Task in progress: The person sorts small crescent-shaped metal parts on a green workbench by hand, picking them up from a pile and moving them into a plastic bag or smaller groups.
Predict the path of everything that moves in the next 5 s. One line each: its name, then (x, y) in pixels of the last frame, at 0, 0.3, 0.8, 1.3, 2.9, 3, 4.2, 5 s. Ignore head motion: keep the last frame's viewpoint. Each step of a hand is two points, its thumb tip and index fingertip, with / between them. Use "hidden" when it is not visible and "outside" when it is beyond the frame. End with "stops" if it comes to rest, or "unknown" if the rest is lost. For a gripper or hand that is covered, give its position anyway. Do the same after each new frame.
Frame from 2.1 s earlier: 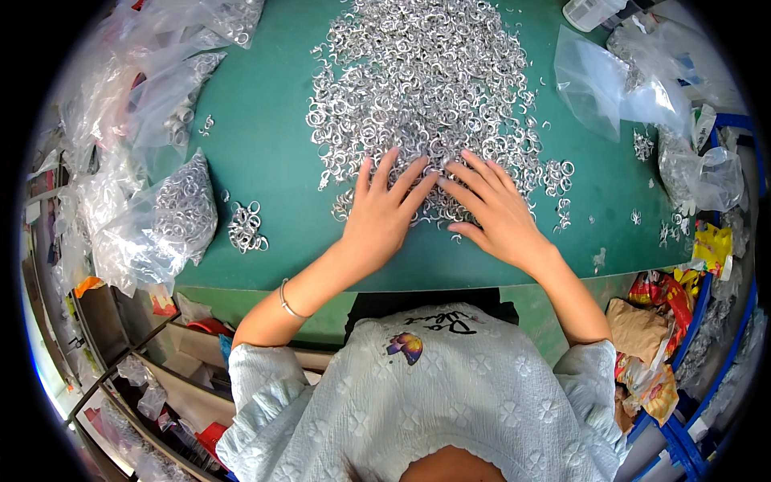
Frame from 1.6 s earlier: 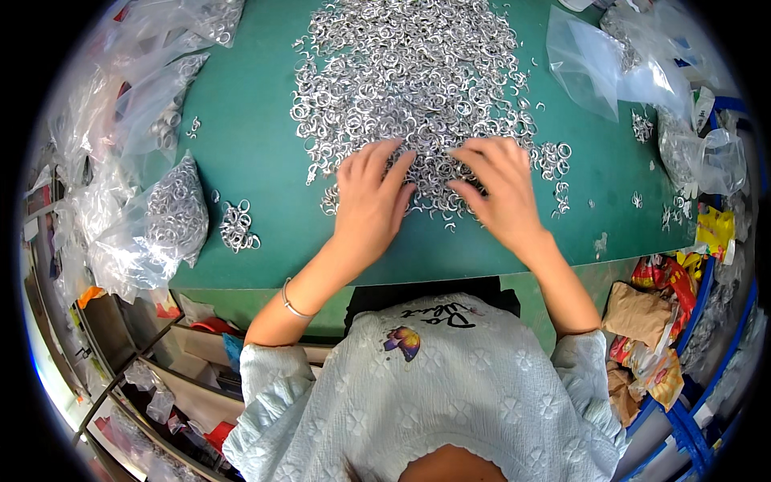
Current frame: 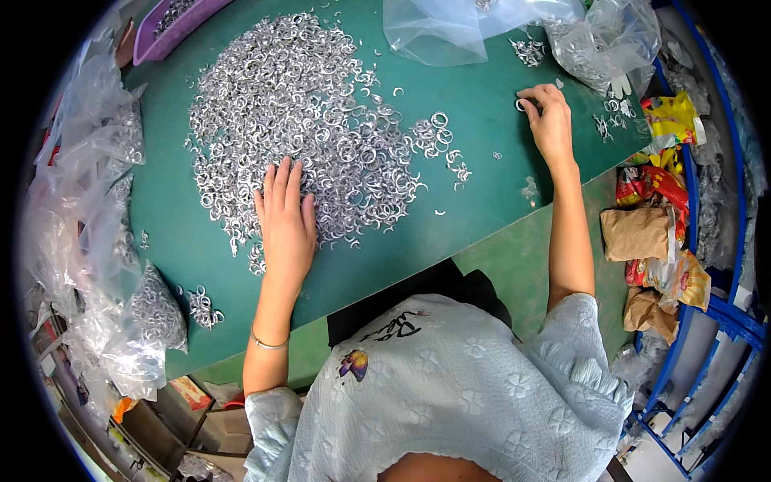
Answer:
large silver ring: (440, 119) (441, 118) (505, 107) stops
handful of silver rings: hidden hidden hidden hidden (363, 171) (356, 175) (335, 200) (332, 222)
small bunch of silver rings: hidden hidden hidden hidden (464, 135) (465, 134) (466, 157) (468, 136)
left hand: (307, 196)/(298, 164) (322, 194)/(317, 164) (306, 193)/(296, 164) (392, 190)/(403, 163) (367, 159)/(378, 140) (364, 183)/(375, 156) (319, 194)/(329, 191) (331, 200)/(343, 179)
right hand: (522, 102)/(521, 95) (449, 123)/(452, 111) (504, 99)/(501, 92) (449, 127)/(448, 110) (462, 143)/(454, 126) (467, 140)/(459, 124) (462, 161)/(463, 147) (456, 137)/(460, 125)

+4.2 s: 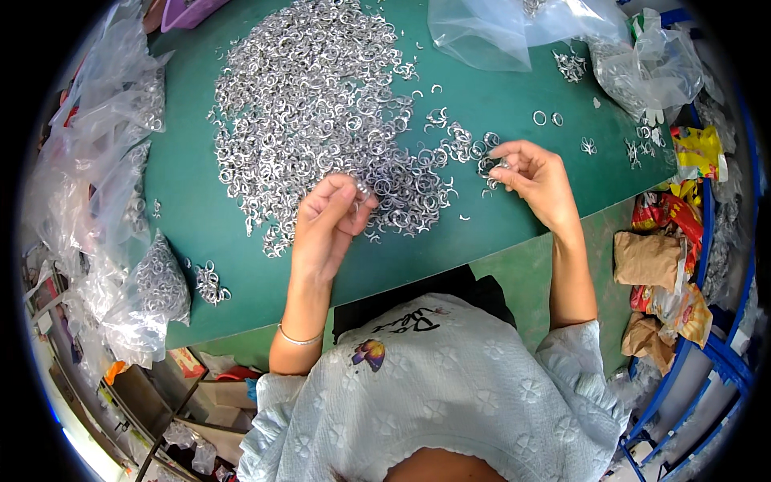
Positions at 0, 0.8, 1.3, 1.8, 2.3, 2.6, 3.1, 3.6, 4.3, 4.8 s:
handful of silver rings: (360, 193) (354, 214) (329, 189) (317, 192) (303, 195) (328, 209) hidden hidden hidden hidden
small bunch of silver rings: (498, 165) (501, 143) (486, 140) (485, 125) (476, 132) (470, 136) (454, 146) (439, 154) (447, 147) (453, 142)
left hand: (345, 185)/(355, 183) (356, 191)/(371, 172) (347, 174)/(355, 163) (330, 139)/(325, 132) (297, 182)/(300, 183) (326, 188)/(340, 173) (352, 154)/(350, 138) (360, 151)/(351, 138) (354, 150)/(349, 141) (362, 141)/(351, 141)
right hand: (493, 168)/(496, 154) (489, 142)/(495, 132) (495, 112)/(477, 112) (468, 114)/(443, 98) (440, 123)/(449, 118) (467, 115)/(465, 125) (392, 153)/(386, 143) (404, 162)/(406, 161) (421, 163)/(419, 154) (435, 110)/(431, 121)

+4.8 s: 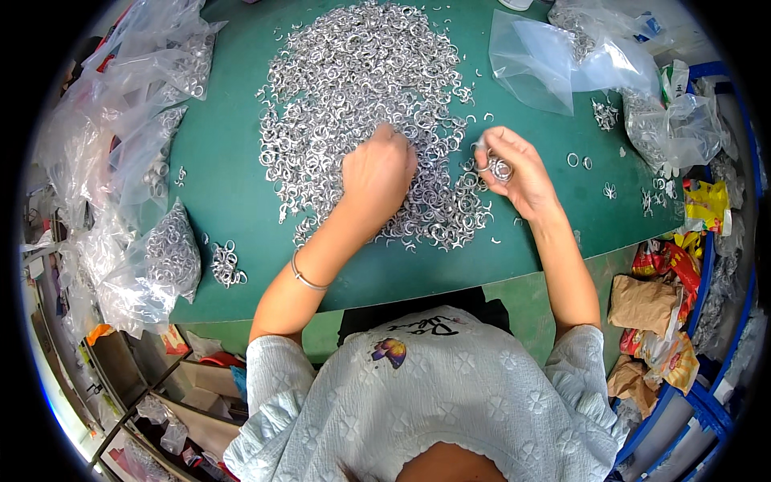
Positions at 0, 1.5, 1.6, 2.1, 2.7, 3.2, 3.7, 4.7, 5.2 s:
handful of silver rings: hidden (380, 141) (389, 149) (429, 212) (426, 221) (430, 247) (430, 252) hidden hidden
small bunch of silver rings: (499, 169) (495, 144) (493, 150) (479, 190) hidden hidden hidden hidden hidden
left hand: (411, 152)/(400, 149) (412, 129)/(408, 142) (417, 137)/(404, 142) (437, 180)/(458, 185) (422, 180)/(440, 192) (432, 214)/(445, 223) (430, 209)/(452, 229) (429, 209)/(432, 199) (424, 201)/(433, 205)
right hand: (488, 136)/(481, 145) (486, 118)/(460, 119) (485, 115)/(459, 124) (461, 169)/(435, 155) (463, 129)/(459, 115) (484, 141)/(476, 133) (487, 157)/(474, 148) (463, 175)/(466, 172) (451, 199)/(443, 182)

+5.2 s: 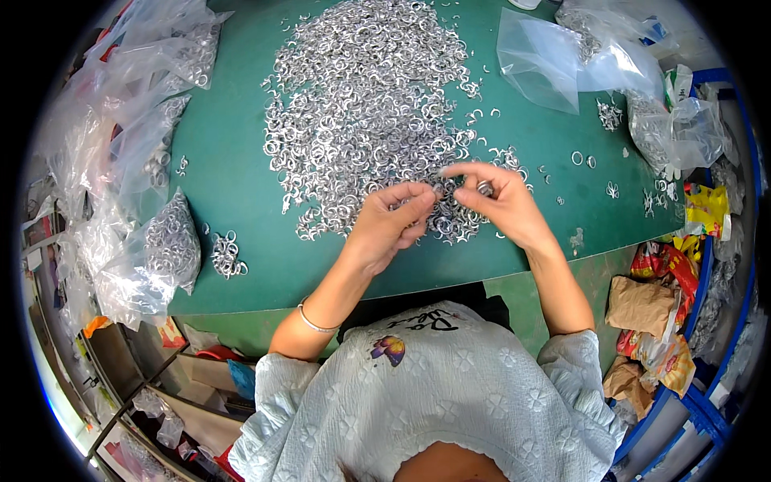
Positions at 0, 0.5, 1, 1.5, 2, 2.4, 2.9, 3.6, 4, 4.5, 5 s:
handful of silver rings: hidden hidden (388, 238) (425, 263) (429, 261) (377, 262) (395, 275) (418, 290) (423, 273) (418, 272) (412, 256)
thin silver ring: hidden hidden hidden (460, 236) (458, 252) (411, 258) (293, 204) (196, 160) stops
left hand: (429, 194)/(437, 199) (434, 214)/(446, 217) (415, 226)/(427, 227) (441, 240)/(455, 241) (457, 257)/(456, 255) (404, 255)/(407, 246) (217, 157)/(213, 162) (414, 245)/(435, 253) (425, 238)/(442, 227) (419, 237)/(437, 245) (440, 249)/(440, 239)
right hand: (456, 193)/(447, 176) (489, 178)/(487, 173) (485, 193)/(483, 180) (460, 229)/(452, 222) (463, 246)/(456, 240) (450, 251)/(440, 251) (456, 249)/(442, 251) (417, 278)/(404, 272) (482, 169)/(488, 162) (487, 178)/(488, 172) (449, 233)/(447, 224)

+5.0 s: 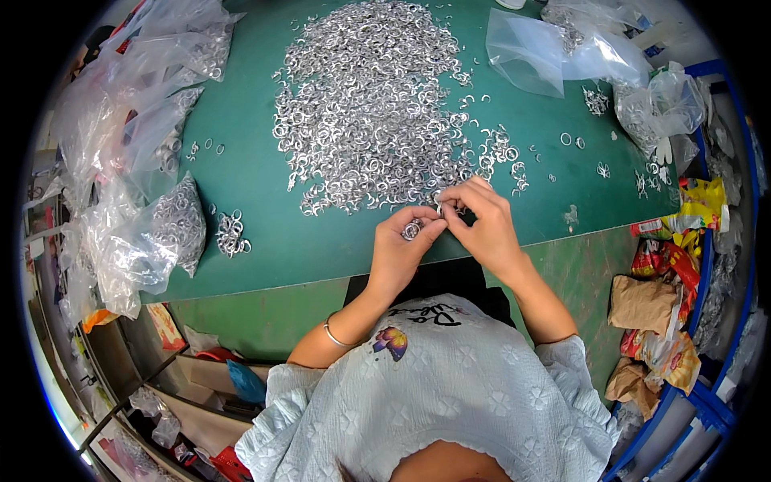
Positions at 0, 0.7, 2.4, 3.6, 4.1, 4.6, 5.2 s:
handful of silver rings: (412, 230) (228, 232) (384, 219) (410, 236) (431, 234) hidden hidden
silver ring: (441, 210) (240, 210) hidden hidden hidden hidden hidden
small silver ring: hidden hidden (600, 149) (616, 151) stops
left hand: (439, 222)/(439, 215) (237, 214)/(241, 215) (410, 210)/(413, 206) (429, 225)/(431, 219) (459, 229)/(464, 230) (500, 147)/(493, 140) (493, 148)/(488, 143)
right hand: (447, 205)/(445, 195) (437, 207)/(447, 162) (599, 148)/(599, 144) (532, 174)/(541, 166) (513, 170)/(519, 167) (531, 162)/(525, 163) (544, 148)/(548, 142)

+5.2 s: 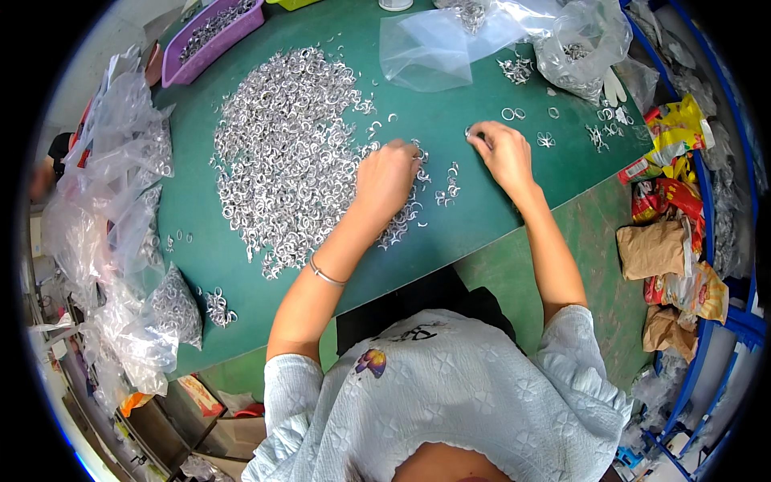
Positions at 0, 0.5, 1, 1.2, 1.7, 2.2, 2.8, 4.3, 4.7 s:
handful of silver rings: hidden hidden (398, 241) (405, 254) (392, 277) (377, 279) (380, 280) (330, 242) (321, 279)
left hand: (416, 162)/(411, 159) (405, 149)/(404, 150) (398, 193)/(418, 219) (404, 210)/(417, 234) (378, 236)/(406, 258) (365, 241)/(385, 250) (365, 246)/(388, 259) (340, 225)/(340, 219) (311, 250)/(319, 263)
right hand: (471, 141)/(474, 134) (474, 137)/(477, 129) (415, 230)/(408, 224) (419, 233)/(407, 225) (400, 208)/(399, 194) (426, 178)/(409, 174) (408, 186)/(387, 172) (353, 208)/(356, 198) (357, 203)/(360, 193)

